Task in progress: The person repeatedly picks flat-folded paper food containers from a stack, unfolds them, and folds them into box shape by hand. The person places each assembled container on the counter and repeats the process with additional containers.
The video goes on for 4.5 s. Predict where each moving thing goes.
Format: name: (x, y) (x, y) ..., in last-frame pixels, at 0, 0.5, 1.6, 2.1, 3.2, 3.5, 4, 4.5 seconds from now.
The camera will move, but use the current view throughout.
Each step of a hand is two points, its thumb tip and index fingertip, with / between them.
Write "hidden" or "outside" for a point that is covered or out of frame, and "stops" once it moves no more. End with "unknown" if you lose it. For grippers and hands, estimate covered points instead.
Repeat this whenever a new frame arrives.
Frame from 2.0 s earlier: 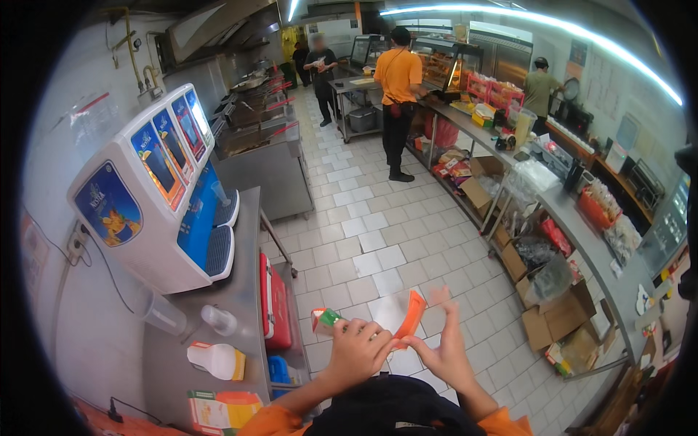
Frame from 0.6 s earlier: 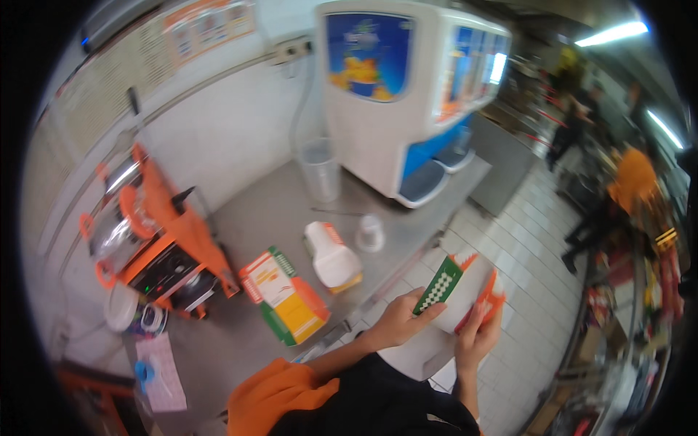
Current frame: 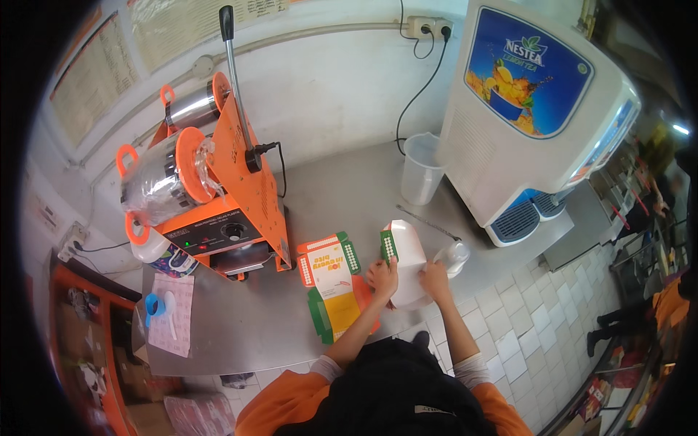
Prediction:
orange, green and yellow paper food container: (337, 287) (337, 287) (337, 288) (326, 288) (525, 418) (501, 404) (461, 392) (438, 378)
left hand: (395, 260)/(388, 264) (397, 280)/(388, 265) (335, 317)/(334, 310) (315, 300)/(309, 294) (532, 421)/(550, 399) (490, 395)/(490, 389) (439, 396)/(447, 382) (424, 378)/(443, 365)
right hand: (423, 271)/(427, 262) (421, 282)/(422, 263) (413, 287)/(423, 271) (433, 322)/(441, 316) outside/(535, 434) (523, 419)/(528, 419) (498, 391)/(509, 389) (487, 367)/(496, 356)

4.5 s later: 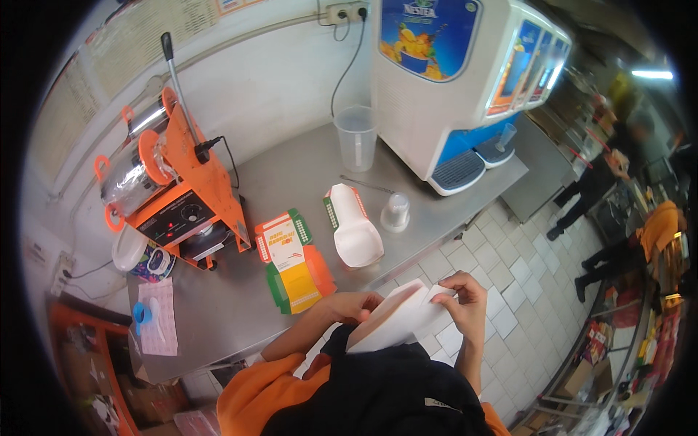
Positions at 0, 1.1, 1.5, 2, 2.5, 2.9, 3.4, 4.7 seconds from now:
orange, green and yellow paper food container: (387, 316) (195, 141) (253, 148) (415, 197) (497, 290) (507, 336) (536, 329) (551, 343)
orange, green and yellow paper food container: (423, 313) (292, 225) (293, 260) stops
left hand: (370, 317)/(396, 308) (182, 146)/(183, 133) (229, 179)/(232, 168) (375, 228)/(392, 183) (496, 329)/(505, 324) (500, 376)/(511, 367) (494, 373)/(500, 367) (513, 373)/(488, 372)
right hand: (431, 296)/(439, 284) (302, 242)/(287, 237) (305, 302)/(300, 295) (433, 248)/(419, 229) (500, 339)/(521, 324) (499, 386)/(511, 379) (488, 404)/(506, 397) (513, 406)/(534, 415)

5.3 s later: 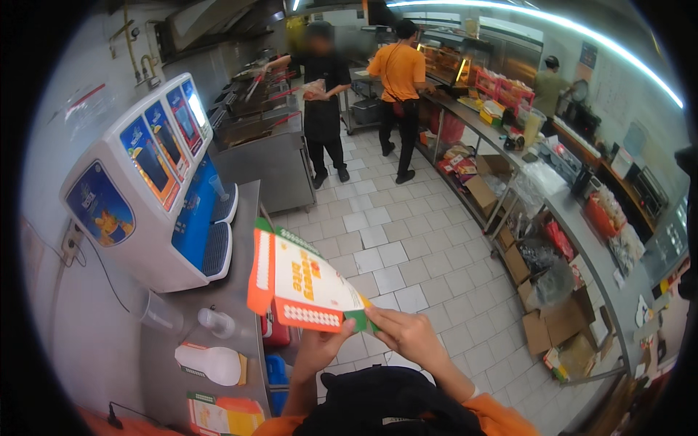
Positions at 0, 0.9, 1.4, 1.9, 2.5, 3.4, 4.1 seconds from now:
orange, green and yellow paper food container: (311, 286) (311, 298) (353, 288) (320, 298) (321, 300) (379, 304) (381, 300)
left hand: (347, 328)/(340, 304) (356, 327)/(353, 311) (328, 317)/(347, 301) (349, 313)/(349, 306) (357, 323)/(352, 310) (340, 317)/(329, 326) (355, 322)/(358, 327)
right hand: (380, 330)/(368, 314) (363, 331)/(362, 317) (365, 331)/(351, 324) (361, 324)/(359, 313) (366, 336)/(364, 320) (362, 349)/(356, 322) (376, 341)/(372, 332)

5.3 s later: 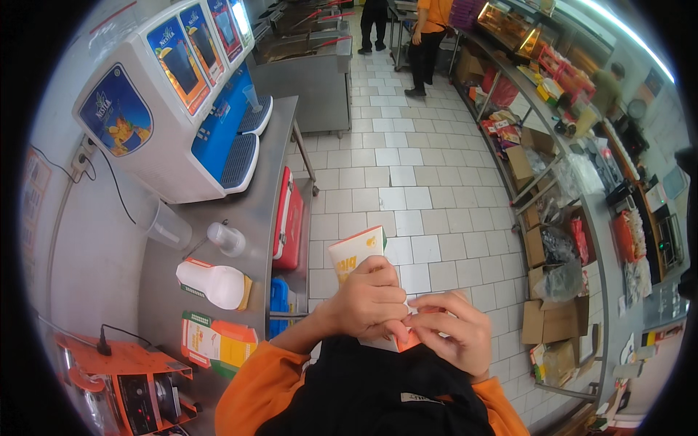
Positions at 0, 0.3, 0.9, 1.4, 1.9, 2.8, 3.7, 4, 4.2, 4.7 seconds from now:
orange, green and yellow paper food container: (376, 289) (390, 289) (297, 273) (163, 302) (132, 297) (212, 270) (209, 279) (211, 280) (219, 285) (213, 290)
left hand: (412, 337)/(390, 318) (404, 342)/(384, 327) (272, 239)/(288, 232) (209, 298)/(210, 292) (180, 304)/(178, 304) (209, 303)/(212, 296) (238, 288)/(223, 279) (238, 288)/(226, 282) (238, 289)/(237, 287) (283, 355)/(245, 340)
right hand: (416, 328)/(415, 322) (437, 288)/(437, 257) (325, 243)/(325, 241) (233, 301)/(224, 303) (200, 310)/(193, 313) (237, 265)/(235, 261) (240, 278)/(224, 272) (240, 280)/(227, 273) (244, 279)/(236, 277) (241, 285)/(228, 283)

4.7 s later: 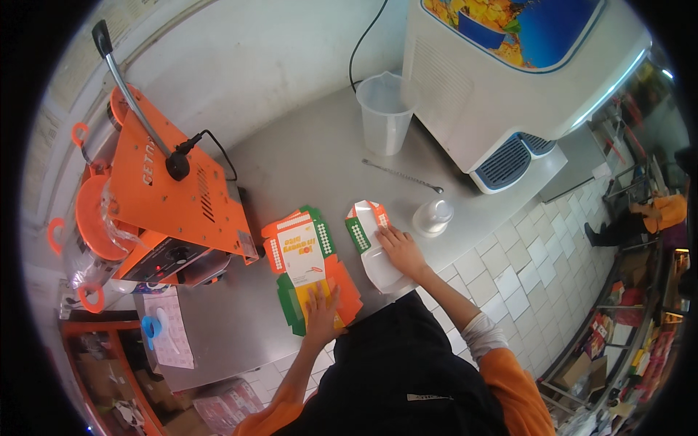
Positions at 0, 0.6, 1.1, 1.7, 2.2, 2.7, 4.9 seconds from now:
orange, green and yellow paper food container: (311, 270) (311, 275) (293, 264) (533, 298) (591, 330) (603, 335) (550, 367)
left hand: (348, 332)/(335, 288) (333, 302)/(327, 301) (293, 281)/(296, 275) (507, 331)/(509, 305) (583, 370)/(590, 357) (584, 364)/(580, 355) (582, 367)/(583, 326)
right hand: (388, 248)/(379, 232) (377, 255)/(374, 228) (368, 256)/(367, 222) (534, 348)/(540, 343) (586, 375)/(596, 367) (602, 374)/(615, 364) (578, 381)/(593, 376)

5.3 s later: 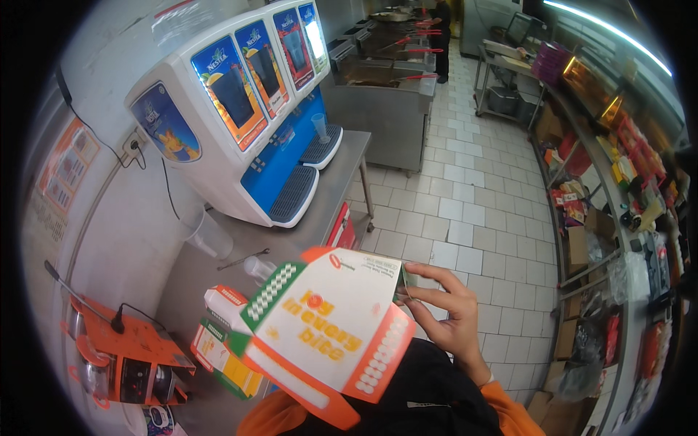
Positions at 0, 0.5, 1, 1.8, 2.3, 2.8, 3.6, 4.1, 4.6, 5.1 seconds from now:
orange, green and yellow paper food container: (330, 325) (342, 272) (388, 264) (351, 258) (355, 256) (393, 278) (411, 280) (380, 326) (380, 308) (378, 294)
left hand: (374, 289)/(359, 252) (373, 290)/(364, 256) (369, 303)/(373, 277) (395, 289)/(393, 276) (392, 289)/(390, 274) (344, 293)/(358, 302) (389, 306)/(389, 308) (345, 274)/(349, 264) (414, 327)/(390, 320) (395, 334)/(381, 332)
right hand: (410, 304)/(406, 289) (396, 320)/(394, 282) (411, 298)/(409, 285) (402, 290)/(406, 275) (395, 302)/(398, 285) (387, 310)/(397, 269) (402, 326)/(402, 318) (426, 346)/(425, 325) (420, 339)/(418, 331) (424, 298)/(429, 263)

